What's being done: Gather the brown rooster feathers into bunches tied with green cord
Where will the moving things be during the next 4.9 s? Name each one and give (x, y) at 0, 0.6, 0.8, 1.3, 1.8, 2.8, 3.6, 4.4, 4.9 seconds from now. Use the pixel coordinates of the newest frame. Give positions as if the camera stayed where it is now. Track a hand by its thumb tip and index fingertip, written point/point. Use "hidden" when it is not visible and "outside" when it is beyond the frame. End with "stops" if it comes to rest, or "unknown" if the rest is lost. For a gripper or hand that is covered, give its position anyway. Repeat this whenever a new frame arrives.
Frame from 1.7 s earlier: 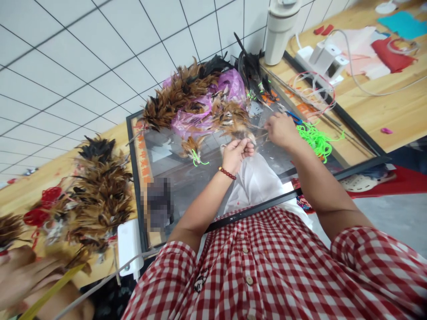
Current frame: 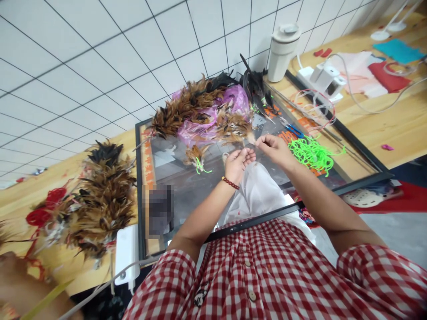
bunch of brown rooster feathers: (240, 140) (241, 141) (246, 142) (251, 140) (237, 138) (239, 141) (251, 141) (242, 140) (241, 140)
left hand: (247, 148)/(248, 150) (250, 148)/(250, 152) (253, 151)/(252, 156) (254, 151)/(254, 156) (242, 147)/(245, 148) (249, 148)/(249, 153) (255, 155)/(255, 160) (248, 148)/(248, 153) (247, 147)/(247, 152)
right hand: (254, 143)/(256, 146) (249, 147)/(247, 150) (252, 149)/(251, 152) (256, 145)/(258, 147) (259, 162)/(258, 164) (259, 150)/(257, 154) (255, 153)/(254, 155) (265, 144)/(264, 148) (253, 145)/(256, 148)

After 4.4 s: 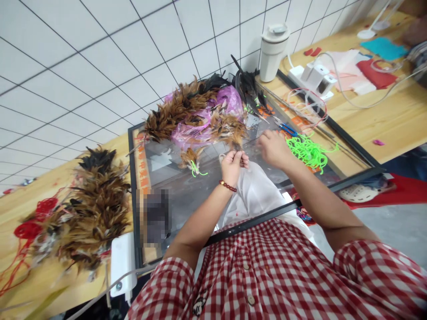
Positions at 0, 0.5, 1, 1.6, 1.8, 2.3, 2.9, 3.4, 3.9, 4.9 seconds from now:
bunch of brown rooster feathers: (236, 141) (235, 141) (234, 140) (231, 139) (231, 140) (238, 143) (235, 141) (252, 143) (252, 144) (237, 141)
left hand: (242, 149)/(243, 154) (241, 148)/(241, 153) (243, 147)/(241, 153) (239, 149)/(238, 152) (240, 149)/(238, 152) (245, 150)/(244, 156) (244, 150)/(242, 156) (258, 159)/(255, 162) (255, 154)/(257, 161) (243, 150)/(244, 150)
right hand: (259, 145)/(258, 148) (247, 146)/(250, 149) (254, 144)/(253, 147) (260, 147)/(257, 146) (259, 147)/(257, 148) (252, 148)/(249, 152) (251, 150)/(250, 147) (250, 155)/(253, 159) (250, 155)/(253, 157) (243, 153)/(247, 149)

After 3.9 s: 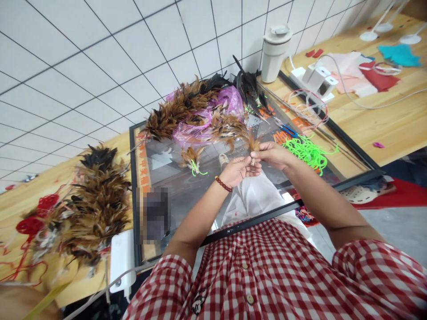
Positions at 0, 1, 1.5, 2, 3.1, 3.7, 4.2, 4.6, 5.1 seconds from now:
bunch of brown rooster feathers: (253, 145) (238, 142) (230, 140) (231, 140) (233, 141) (242, 143) (234, 141) stops
single brown feather: hidden hidden (255, 147) (250, 138) hidden hidden hidden hidden hidden
left hand: (255, 155)/(258, 161) (243, 150)/(245, 150) (236, 149)/(239, 148) (241, 150)/(243, 150) (241, 150)/(242, 151) (249, 154)/(249, 158) (240, 150)/(241, 150) stops
right hand: (251, 156)/(253, 158) (244, 153)/(247, 149) (265, 142)/(261, 140) (255, 143)/(255, 146) (258, 152)/(257, 153) (254, 153)/(250, 155) (249, 150)/(249, 149) (237, 158)/(242, 160) (242, 155)/(246, 157)

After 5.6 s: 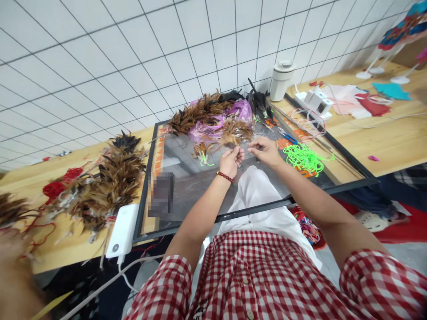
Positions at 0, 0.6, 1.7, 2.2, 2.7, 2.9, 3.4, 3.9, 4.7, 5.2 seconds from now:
bunch of brown rooster feathers: (234, 140) (233, 139) (233, 139) (235, 142) (238, 142) (237, 142) (244, 144) (248, 148) (237, 144) (223, 140)
left hand: (238, 146)/(239, 147) (241, 147)/(240, 149) (237, 147)/(236, 151) (243, 148)/(241, 152) (245, 148)/(242, 155) (241, 147)/(240, 154) (246, 153)/(245, 156) (248, 161)/(252, 162) (240, 151)/(243, 152) (231, 146)/(233, 147)
right hand: (247, 149)/(249, 149) (242, 148)/(247, 151) (251, 143)/(253, 143) (242, 152)/(247, 153) (244, 154)/(243, 156) (243, 154)/(243, 156) (250, 160)/(245, 158) (246, 158)/(251, 159) (243, 155)/(244, 135) (256, 138)/(257, 136)

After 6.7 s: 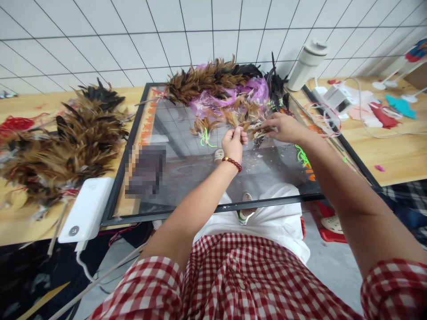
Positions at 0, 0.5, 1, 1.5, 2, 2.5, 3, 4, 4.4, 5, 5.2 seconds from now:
bunch of brown rooster feathers: (232, 118) (275, 130) (282, 152) (283, 145) (227, 115) (228, 115) (228, 116) (251, 121) (252, 122) (242, 117) (237, 117)
clump of loose brown feathers: (257, 127) (272, 120) (239, 106) (248, 128) (250, 129) (250, 129) (250, 129) hidden hidden hidden hidden
brown feather with pale fluff: hidden hidden hidden hidden hidden (268, 121) (263, 117) (253, 122) hidden hidden hidden
left hand: (239, 123)/(242, 129) (269, 141)/(266, 151) (273, 158)/(270, 165) (275, 151)/(270, 159) (235, 118)/(236, 126) (235, 119)/(236, 127) (238, 118)/(237, 127) (254, 132)/(252, 140) (258, 133)/(253, 141) (248, 125)/(247, 133) (243, 121)/(243, 132)
right hand: (266, 135)/(261, 130) (281, 117)/(278, 114) (233, 97)/(237, 92) (254, 123)/(248, 123) (259, 131)/(255, 129) (270, 124)/(267, 117) (262, 126)/(264, 127) (250, 131)/(254, 134) (254, 125)/(255, 129) (250, 135)/(251, 115) (251, 140)/(244, 128)

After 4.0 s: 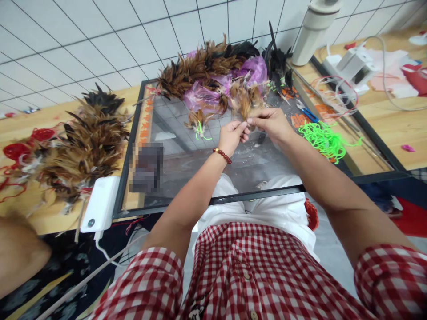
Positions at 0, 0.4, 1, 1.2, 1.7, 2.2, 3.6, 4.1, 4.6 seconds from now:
bunch of brown rooster feathers: (244, 108) (245, 109) (234, 105) (228, 105) (230, 106) (245, 113) (221, 106) (231, 107) (232, 105)
left hand: (249, 120)/(247, 129) (254, 121)/(249, 129) (242, 113)/(242, 122) (236, 109)/(237, 121) (238, 113)/(238, 122) (247, 127)/(246, 136) (233, 111)/(234, 120) (241, 115)/(241, 122) (240, 115)/(239, 123)
right hand: (243, 119)/(248, 122) (246, 112)/(250, 116) (245, 124)/(245, 102) (247, 129)/(240, 117) (249, 119)/(246, 122) (248, 121)/(247, 123) (257, 95)/(258, 104) (249, 104)/(251, 110) (258, 99)/(256, 105)

